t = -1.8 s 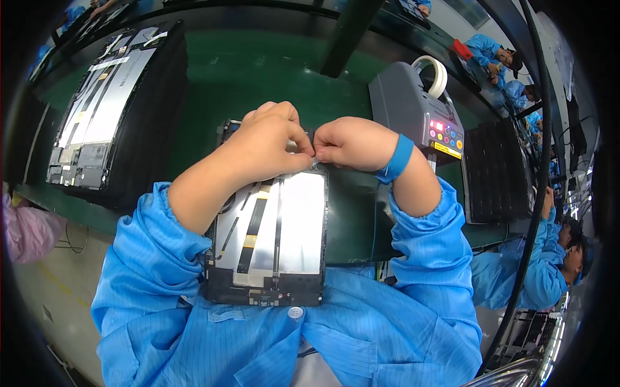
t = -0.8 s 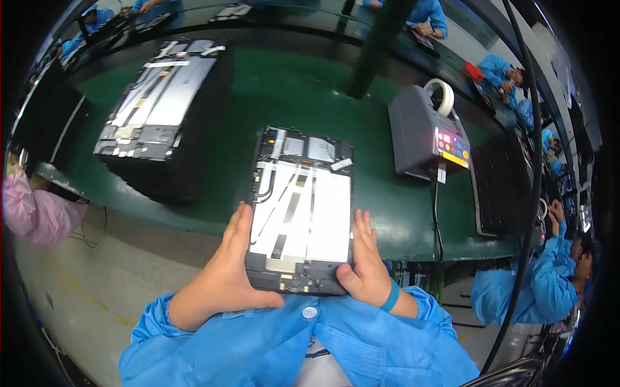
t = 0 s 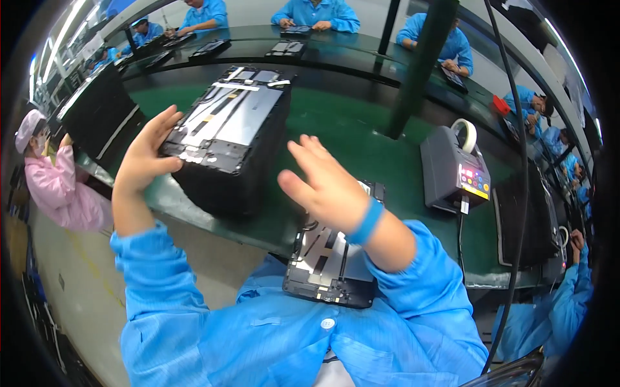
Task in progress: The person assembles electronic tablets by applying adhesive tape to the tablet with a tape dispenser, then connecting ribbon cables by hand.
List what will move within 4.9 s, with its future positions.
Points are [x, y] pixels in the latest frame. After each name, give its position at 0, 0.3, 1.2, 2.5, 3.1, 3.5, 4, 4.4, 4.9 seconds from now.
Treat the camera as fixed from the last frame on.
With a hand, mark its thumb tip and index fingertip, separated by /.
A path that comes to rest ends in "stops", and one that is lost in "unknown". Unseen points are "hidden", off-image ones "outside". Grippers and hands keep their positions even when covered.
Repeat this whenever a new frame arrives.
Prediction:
short white tape strip: [463, 207] [463, 207] [367, 257] [340, 166] [335, 195] [339, 192] [342, 188] [345, 185] [341, 181]
short white tape strip: [467, 207] [467, 207] [375, 251] [346, 161] [332, 172] [348, 153] [349, 154] [346, 153] [343, 187]
left hand: [179, 164]/[174, 109] [284, 257]/[283, 209] [353, 264]/[348, 262] [323, 205]/[329, 192] [324, 208]/[332, 197] [322, 209]/[331, 197] unknown
right hand: [282, 179]/[300, 144] [475, 218]/[479, 213] [368, 263]/[365, 262] [346, 189]/[349, 172] [341, 192]/[340, 182] [344, 186]/[348, 168] [345, 186]/[352, 168] [350, 181]/[350, 166] [353, 201]/[345, 192]

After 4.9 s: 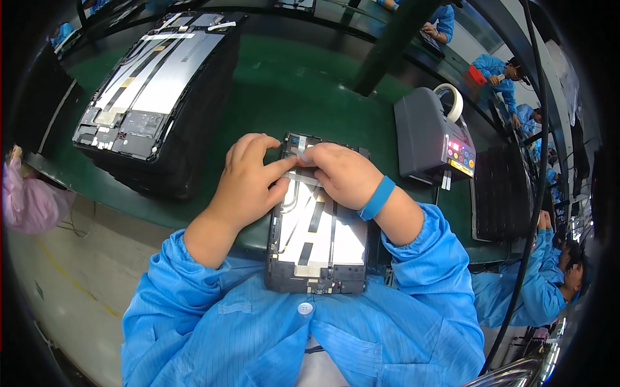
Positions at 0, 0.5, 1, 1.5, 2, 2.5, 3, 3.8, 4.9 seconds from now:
opened tablet with silver back panel: [319, 217] [319, 217] [319, 217] [319, 217] [319, 217] [319, 217] [323, 211] [154, 56] [162, 53]
short white tape strip: [301, 144] [301, 144] [301, 144] hidden hidden hidden [307, 149] outside hidden
short white tape strip: [304, 158] [347, 220] [389, 161] [358, 132] [352, 178] [351, 170] [359, 170] [243, 5] hidden
left hand: [282, 180]/[289, 161] [345, 232]/[342, 227] [359, 194]/[372, 172] [337, 195]/[350, 171] [335, 187]/[347, 168] [345, 175]/[347, 167] [294, 263]/[283, 190] [87, 142]/[92, 51] [456, 241]/[456, 228]
right hand: [317, 172]/[306, 160] [350, 230]/[347, 213] [393, 180]/[393, 169] [352, 168]/[360, 140] [362, 174]/[364, 172] [351, 172]/[358, 170] [358, 229]/[375, 200] [178, 79]/[227, 57] [504, 238]/[494, 232]

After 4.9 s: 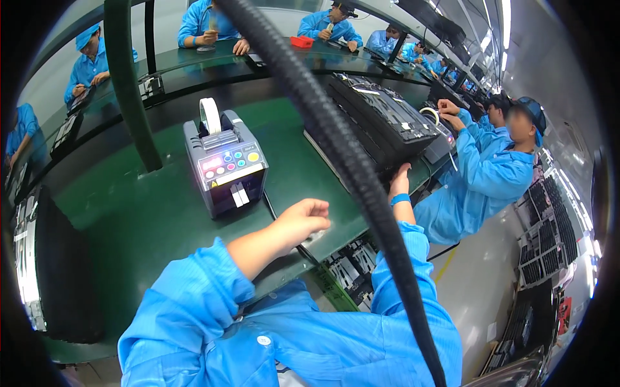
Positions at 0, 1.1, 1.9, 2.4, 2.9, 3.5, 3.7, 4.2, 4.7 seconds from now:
opened tablet with silver back panel: [387, 106] [365, 129] [369, 78] [151, 245] [156, 287] [133, 293] stops
stack of opened black tablets: [368, 131] [332, 152] [327, 112] [164, 262] [163, 292] [138, 298] stops
short white tape strip: [235, 196] [235, 196] [235, 196] [235, 196] [235, 196] [159, 270] [122, 332] [81, 271] [69, 239]
short white tape strip: [242, 194] [242, 194] [242, 194] [242, 194] [242, 194] [163, 265] [125, 329] [92, 272] [65, 223]
left hand: [330, 222]/[328, 207] [319, 194]/[295, 189] [260, 163]/[233, 149] [108, 327]/[121, 305] [120, 356]/[127, 320] [126, 339]/[109, 315] [144, 340]/[126, 324] [94, 303]/[79, 285] [97, 274]/[91, 261]
right hand: [409, 162]/[398, 163] [376, 173]/[361, 163] [389, 139]/[356, 144] [212, 260]/[185, 269] [239, 245]/[240, 224] [174, 281]/[184, 284] [138, 340]/[149, 335] [103, 288]/[99, 279] [91, 237]/[80, 229]

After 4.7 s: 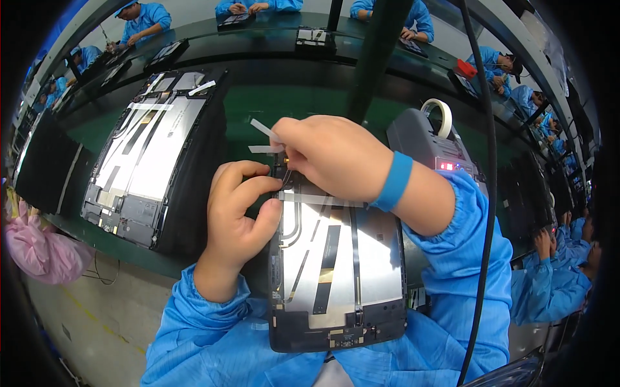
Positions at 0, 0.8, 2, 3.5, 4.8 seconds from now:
short white tape strip: [263, 149] [287, 181] [289, 174] [299, 163] hidden
short white tape strip: [263, 129] [277, 142] [298, 136] hidden [371, 120]
left hand: [276, 204]/[274, 186] [283, 208]/[287, 178] [284, 207]/[288, 178] [297, 241]/[277, 172] [357, 195]/[364, 174]
right hand: [292, 161]/[283, 146] [297, 177]/[296, 160] [297, 167]/[299, 161] [318, 233]/[315, 219] [368, 167]/[367, 132]

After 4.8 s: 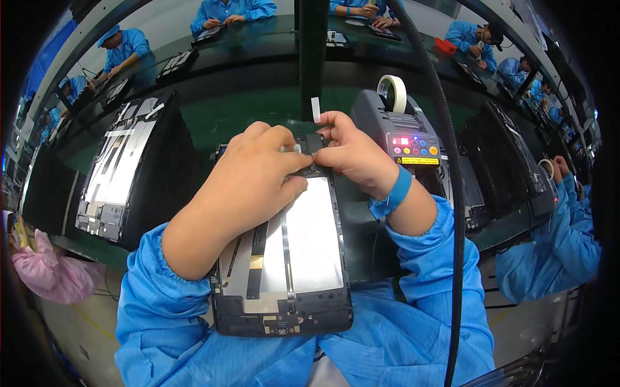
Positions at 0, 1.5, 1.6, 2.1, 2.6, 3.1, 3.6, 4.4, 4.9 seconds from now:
opened tablet with silver back panel: [281, 237] [281, 237] [281, 237] [281, 237] [274, 236] [94, 170] [106, 166] stops
short white tape strip: [316, 109] [320, 157] [319, 157] [320, 155] [308, 163] [150, 57] [146, 97] stops
short white tape strip: hidden hidden hidden [405, 184] [405, 184] hidden hidden [411, 176] [274, 282]
short white tape strip: hidden hidden hidden [410, 184] [410, 184] hidden hidden [416, 176] [284, 269]
left hand: [297, 184]/[304, 162] [304, 167]/[301, 161] [305, 168]/[301, 162] [294, 194]/[301, 168] [260, 349]/[212, 241] [82, 265]/[54, 147] [77, 225]/[57, 187] [197, 262]/[213, 220] [269, 292]/[263, 282]
right hand: [312, 156]/[314, 122] [318, 162]/[341, 160] [321, 162]/[346, 161] [333, 150]/[333, 151] [354, 289]/[346, 215] [119, 198]/[174, 109] [181, 232]/[180, 154] [410, 178]/[401, 185] [289, 289]/[287, 278]

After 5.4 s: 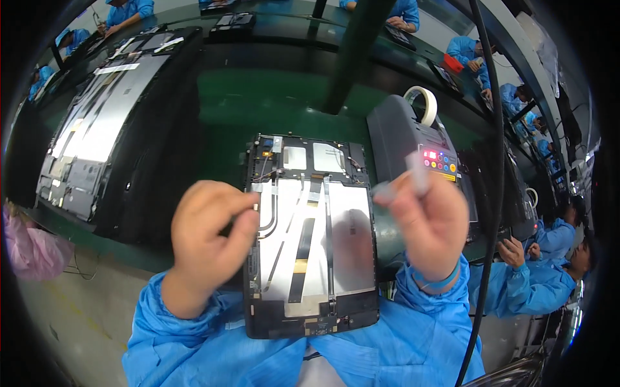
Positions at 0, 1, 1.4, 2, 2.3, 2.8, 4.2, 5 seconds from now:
short white tape strip: [382, 190] [233, 147] [259, 139] [266, 140] [266, 130] [268, 178] [277, 149] [277, 149]
short white tape strip: [418, 172] [238, 128] [265, 116] [273, 117] [279, 111] [274, 114] [287, 147] hidden
left hand: [256, 217]/[254, 200] [259, 202]/[258, 182] [260, 202]/[255, 180] [258, 202]/[261, 179] [254, 200]/[265, 173] [254, 204]/[265, 174] [260, 206]/[267, 173] [351, 229]/[371, 195]
right hand: [394, 200]/[392, 193] [266, 155]/[250, 139] [281, 158]/[276, 136] [283, 160]/[283, 140] [287, 155]/[287, 137] [278, 167]/[280, 148] [305, 184]/[288, 164] [386, 225]/[388, 220]

